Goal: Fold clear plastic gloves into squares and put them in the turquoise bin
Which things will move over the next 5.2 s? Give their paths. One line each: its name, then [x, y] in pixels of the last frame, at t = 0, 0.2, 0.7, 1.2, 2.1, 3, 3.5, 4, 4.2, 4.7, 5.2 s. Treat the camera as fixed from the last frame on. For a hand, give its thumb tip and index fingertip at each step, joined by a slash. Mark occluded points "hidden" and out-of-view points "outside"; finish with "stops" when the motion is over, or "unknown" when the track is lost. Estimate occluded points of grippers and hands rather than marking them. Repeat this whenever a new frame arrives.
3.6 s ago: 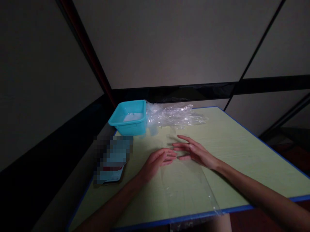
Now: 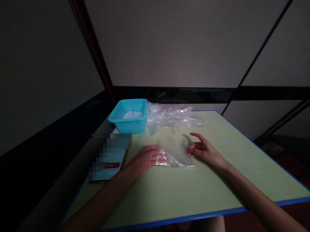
clear plastic glove: [174, 153] [174, 153] [173, 154] [173, 152] [172, 154] [172, 154] [170, 154] [172, 155] [176, 165] [175, 174] [171, 167]
left hand: [162, 151]/[164, 147] [162, 153]/[157, 140] [159, 157]/[154, 137] [157, 152]/[152, 135] [167, 182]/[165, 157] [158, 180]/[158, 154] [159, 180]/[159, 154] [156, 173]/[164, 166] [158, 172]/[162, 175] [159, 151]/[156, 156] [175, 141]/[178, 138]
right hand: [190, 150]/[190, 136] [190, 151]/[188, 137] [188, 151]/[185, 141] [188, 149]/[185, 141] [191, 191]/[185, 161] [192, 172]/[189, 174] [189, 166]/[186, 167] [192, 165]/[187, 167] [195, 164]/[193, 168] [189, 152]/[191, 156] [192, 179]/[199, 182]

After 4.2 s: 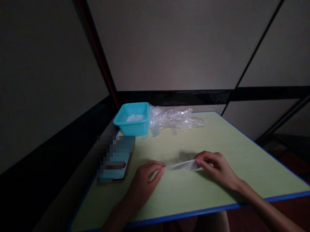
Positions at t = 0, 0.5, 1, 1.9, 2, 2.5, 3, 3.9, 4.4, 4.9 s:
clear plastic glove: [179, 163] [178, 172] [174, 166] [176, 162] stops
left hand: [162, 170]/[166, 173] [162, 151]/[159, 156] [177, 141]/[179, 138] [156, 154]/[160, 147] [156, 154]/[160, 148] [158, 153]/[161, 148] [160, 154]/[165, 149] [178, 172]/[171, 149] [175, 178]/[168, 149] [184, 180]/[173, 146]
right hand: [196, 161]/[195, 166] [190, 150]/[193, 155] [195, 176]/[201, 179] [193, 178]/[178, 144] [193, 178]/[178, 144] [194, 177]/[180, 143] [186, 166]/[177, 138] unknown

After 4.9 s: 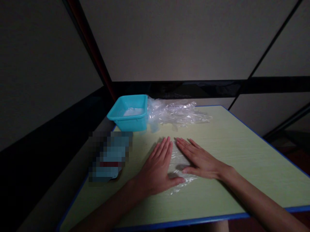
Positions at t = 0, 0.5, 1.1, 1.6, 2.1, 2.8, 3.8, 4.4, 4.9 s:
left hand: [184, 183]/[173, 145] [189, 184]/[178, 148] [180, 186]/[170, 150] [177, 174]/[167, 148] [178, 175]/[166, 149] [176, 172]/[167, 146] [153, 149]/[158, 155] [153, 150]/[158, 156] [159, 160]/[162, 154]
right hand: [182, 176]/[176, 144] [182, 179]/[175, 146] [182, 178]/[175, 145] [182, 169]/[177, 141] [182, 168]/[178, 142] [181, 167]/[178, 141] [215, 185]/[211, 190] [208, 180]/[195, 178] [198, 170]/[187, 148]

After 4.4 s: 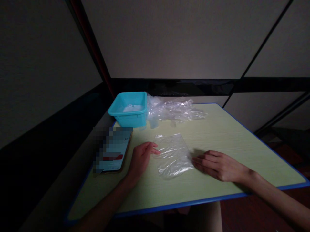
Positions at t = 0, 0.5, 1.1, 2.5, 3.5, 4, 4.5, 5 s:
left hand: [153, 143]/[158, 149] [159, 152]/[161, 146] [162, 158]/[162, 144] [162, 161]/[162, 147] [163, 154]/[161, 146] [157, 147]/[158, 151] stops
right hand: [204, 168]/[192, 167] [194, 160]/[185, 140] unknown

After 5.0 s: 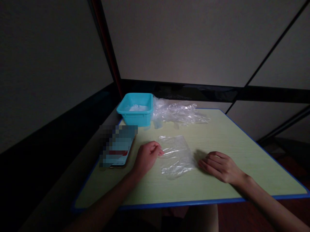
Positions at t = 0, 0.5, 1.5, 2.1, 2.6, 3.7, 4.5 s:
clear plastic glove: [176, 156] [174, 156] [175, 155] [173, 149] [170, 144] stops
left hand: [160, 147]/[161, 151] [160, 147]/[161, 151] [156, 146]/[157, 151] [155, 145]/[156, 147] [154, 145]/[154, 142] stops
right hand: [205, 165]/[200, 166] [195, 155]/[189, 153] [194, 156]/[188, 153] [191, 144]/[184, 139] [185, 141]/[184, 133] [185, 139]/[183, 130] [180, 143]/[176, 131]

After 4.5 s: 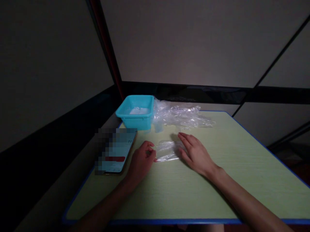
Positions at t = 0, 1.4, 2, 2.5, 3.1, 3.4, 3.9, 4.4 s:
left hand: [155, 152]/[155, 148] [167, 157]/[168, 146] [193, 166]/[179, 144] [178, 162]/[169, 143] [174, 162]/[166, 144] [173, 162]/[167, 143] [161, 157]/[165, 141] [157, 147]/[160, 137]
right hand: [181, 149]/[177, 136] [179, 153]/[179, 140] [181, 153]/[178, 140] [180, 153]/[178, 140] [181, 154]/[182, 140] [188, 149]/[182, 140] [193, 144]/[186, 145] [189, 155]/[185, 164]

